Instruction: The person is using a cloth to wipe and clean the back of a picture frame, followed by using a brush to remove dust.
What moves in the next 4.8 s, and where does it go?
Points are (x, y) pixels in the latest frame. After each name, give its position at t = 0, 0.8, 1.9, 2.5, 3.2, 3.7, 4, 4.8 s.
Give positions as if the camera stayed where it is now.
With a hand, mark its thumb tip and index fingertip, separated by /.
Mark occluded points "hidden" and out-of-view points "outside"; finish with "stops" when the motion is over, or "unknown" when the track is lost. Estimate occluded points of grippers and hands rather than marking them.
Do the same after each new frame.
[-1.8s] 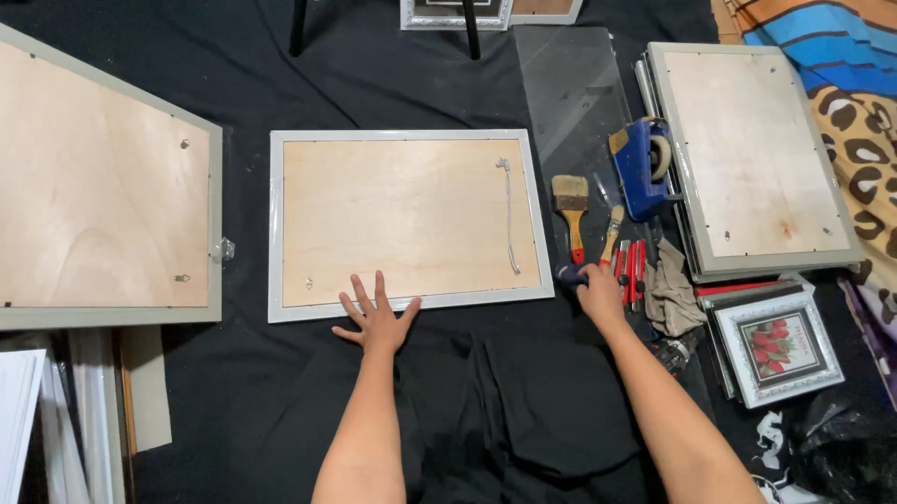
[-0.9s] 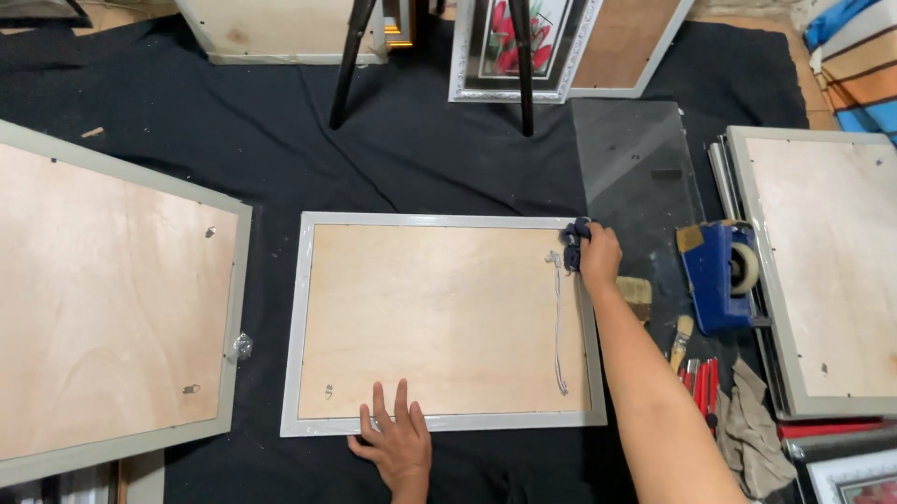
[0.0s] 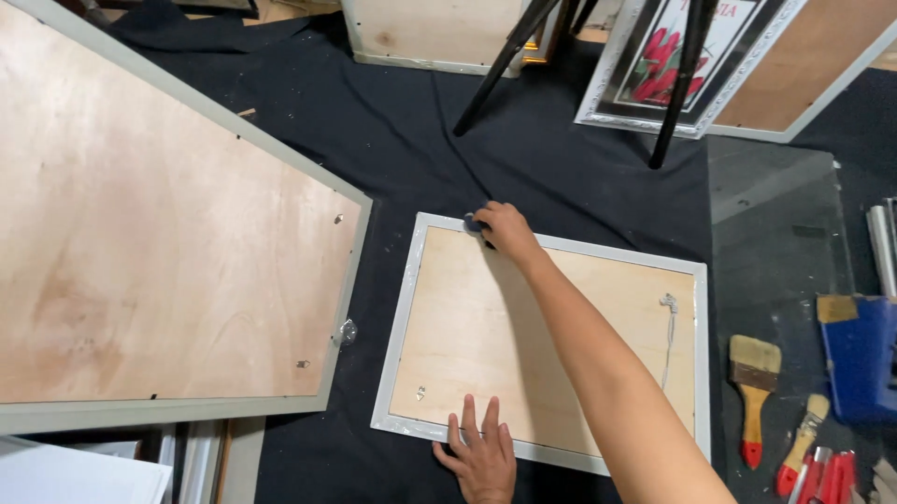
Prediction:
dark blue cloth: (478, 227) (562, 244) (412, 214) (355, 400) (397, 273) (359, 412) (416, 389) (611, 460)
left hand: (504, 427)/(492, 399) (496, 427)/(487, 399) (506, 426)/(494, 393) (516, 422)/(497, 393) (506, 408)/(491, 381) (508, 401)/(492, 376) (366, 392)/(366, 382) (408, 396)/(391, 382)
right hand: (490, 232)/(477, 221) (590, 251)/(570, 240) (426, 234)/(421, 228) (380, 431)/(372, 421) (399, 289)/(399, 286) (375, 413)/(360, 399) (425, 388)/(409, 372) (628, 482)/(612, 469)

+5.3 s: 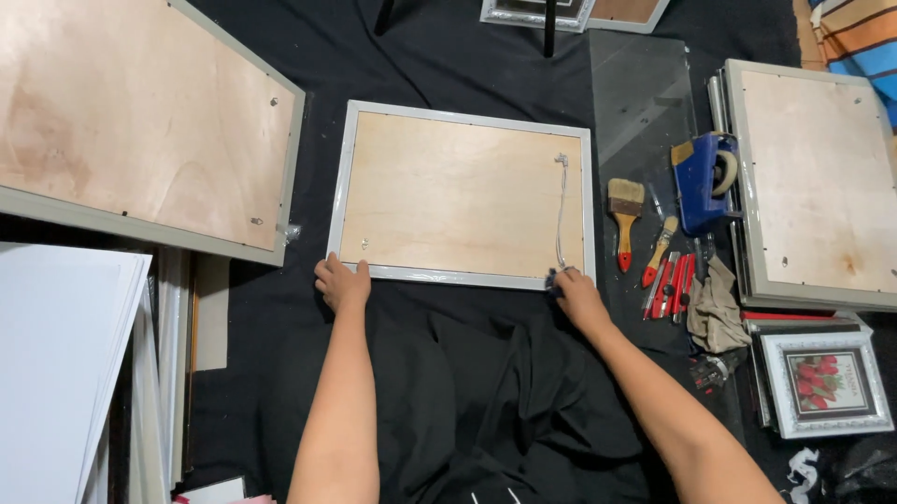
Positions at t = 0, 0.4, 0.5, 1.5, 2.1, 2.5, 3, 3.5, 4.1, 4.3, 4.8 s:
dark blue cloth: (556, 281) (435, 266) (410, 267) (599, 258) (584, 194) (587, 165) (587, 152) (502, 122) (361, 99) (351, 127) (323, 235)
left hand: (361, 260)/(332, 256) (328, 252)/(338, 255) (321, 253)/(338, 254) (475, 276)/(453, 235) (463, 268)/(461, 239) (462, 270)/(460, 241) (463, 274)/(460, 244) (465, 274)/(460, 243) (467, 278)/(460, 247) (467, 274)/(461, 245) (468, 268)/(460, 238)
right hand: (562, 300)/(558, 286) (434, 297)/(423, 277) (413, 295)/(402, 276) (596, 274)/(604, 259) (591, 193)/(590, 186) (592, 177)/(589, 163) (598, 154)/(594, 141) (511, 130)/(498, 122) (373, 102)/(354, 86) (358, 134)/(352, 134) (333, 259)/(330, 256)

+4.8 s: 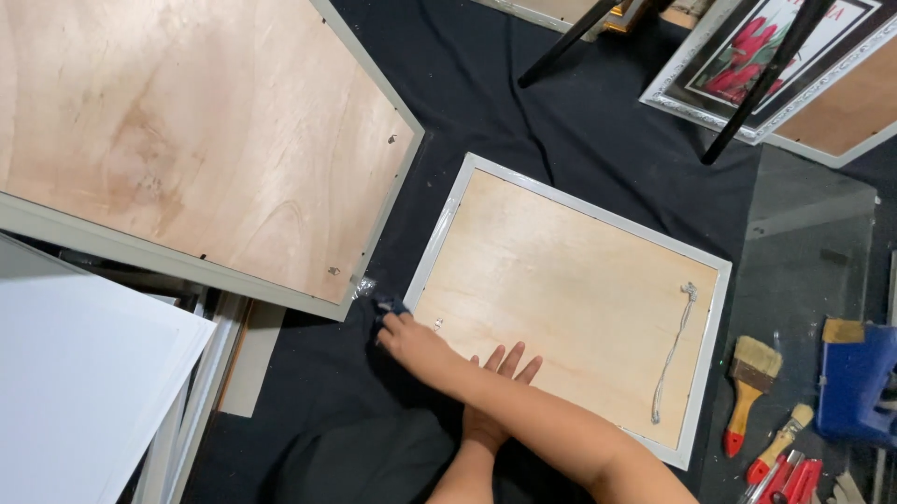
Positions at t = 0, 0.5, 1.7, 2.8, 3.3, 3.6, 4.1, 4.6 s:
dark blue cloth: (388, 311) (448, 177) (708, 287) (614, 434) (434, 346) (397, 331) (522, 407) (678, 458)
left hand: (539, 397)/(538, 357) (532, 399)/(535, 364) (530, 389)/(538, 356) (477, 348)/(464, 339) (359, 334)/(365, 323) (358, 333)/(363, 324) (381, 342)/(387, 336) (478, 388)/(478, 378)
right hand: (391, 343)/(389, 337) (457, 189)/(450, 181) (718, 309)/(713, 289) (588, 425)/(583, 431) (401, 360)/(407, 356) (408, 373)/(394, 353) (542, 450)/(520, 429) (692, 464)/(690, 453)

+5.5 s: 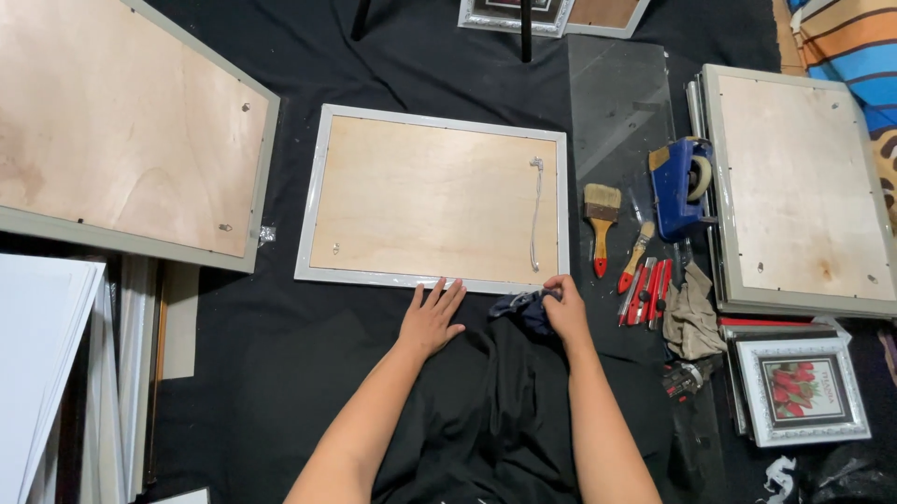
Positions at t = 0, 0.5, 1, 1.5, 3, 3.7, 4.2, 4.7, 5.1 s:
dark blue cloth: (526, 307) (501, 279) (466, 279) (557, 292) (418, 279) (393, 278) (375, 268) (414, 280) (390, 280)
left hand: (464, 327)/(463, 290) (461, 325)/(462, 287) (454, 334)/(444, 286) (450, 328)/(443, 285) (336, 274)/(302, 259) stops
right hand: (546, 299)/(543, 284) (503, 305)/(496, 279) (471, 301)/(459, 283) (556, 301)/(563, 291) (430, 301)/(413, 286) (409, 298)/(390, 283) (386, 290)/(372, 270) (425, 303)/(410, 287) (402, 300)/(388, 286)

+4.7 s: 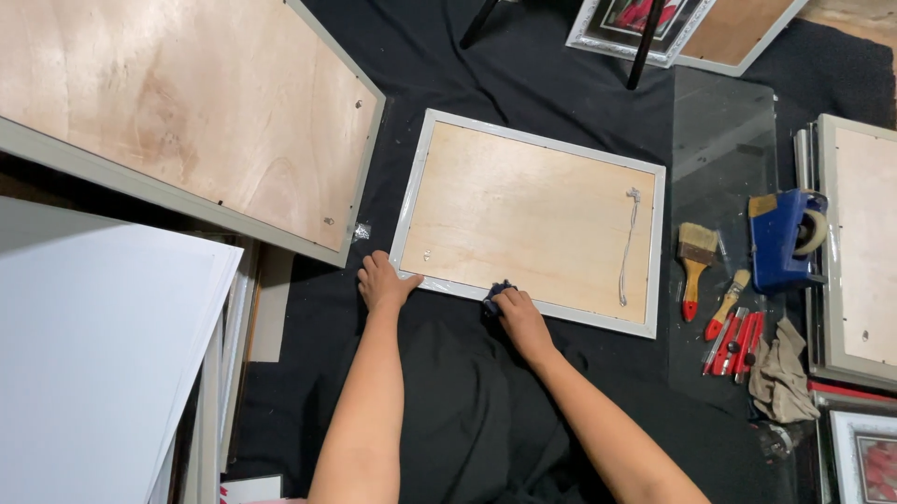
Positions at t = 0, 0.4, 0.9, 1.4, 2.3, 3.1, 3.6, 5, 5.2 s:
dark blue cloth: (498, 295) (473, 292) (430, 272) (388, 262) (457, 254) (400, 208) (401, 164) (464, 128) (515, 143)
left hand: (418, 278)/(385, 261) (417, 275)/(385, 260) (400, 260)/(390, 260) (356, 242)/(379, 252) (400, 254)/(387, 236) (407, 261)/(392, 236) (410, 265)/(391, 237) (410, 271)/(395, 243) (410, 272)/(394, 244)
right hand: (506, 320)/(494, 302) (482, 314)/(471, 298) (435, 291)/(429, 271) (400, 281)/(388, 269) (461, 256)/(457, 233) (400, 228)/(381, 211) (406, 175)/(398, 160) (477, 137)/(460, 127) (528, 150)/(513, 139)

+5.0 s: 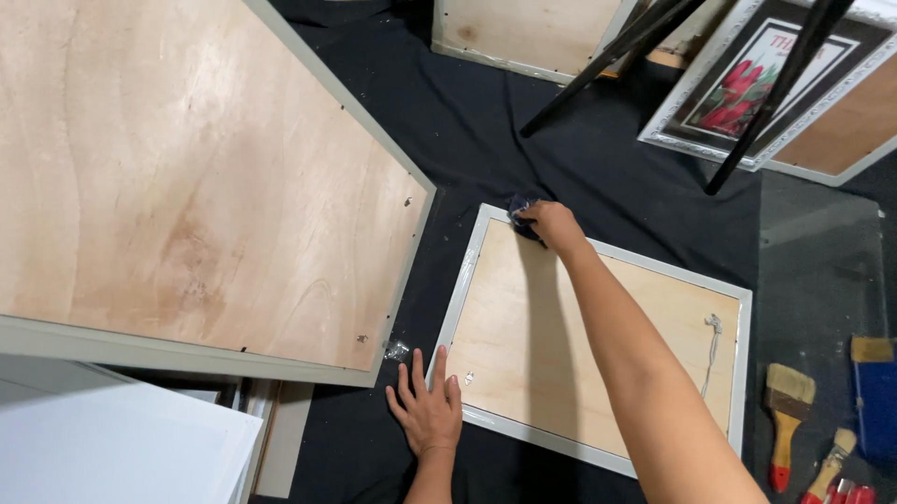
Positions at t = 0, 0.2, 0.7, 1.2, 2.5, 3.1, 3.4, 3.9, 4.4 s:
dark blue cloth: (524, 216) (581, 237) (525, 219) (637, 258) (743, 295) (728, 350) (729, 402) (727, 483) (668, 475)
left hand: (453, 380)/(439, 348) (452, 380)/(439, 348) (451, 377)/(439, 346) (446, 380)/(436, 350) (442, 380)/(430, 350) (442, 380)/(430, 350) (442, 380)/(430, 351) (456, 378)/(425, 359) (427, 395)/(412, 386)
right hand: (538, 227)/(520, 213) (596, 248)/(579, 233) (537, 233)/(522, 218) (652, 271)/(636, 259) (752, 306)/(745, 292) (738, 362)/(729, 345) (737, 420)/(727, 399) (733, 495)/(725, 476) (638, 468)/(638, 471)

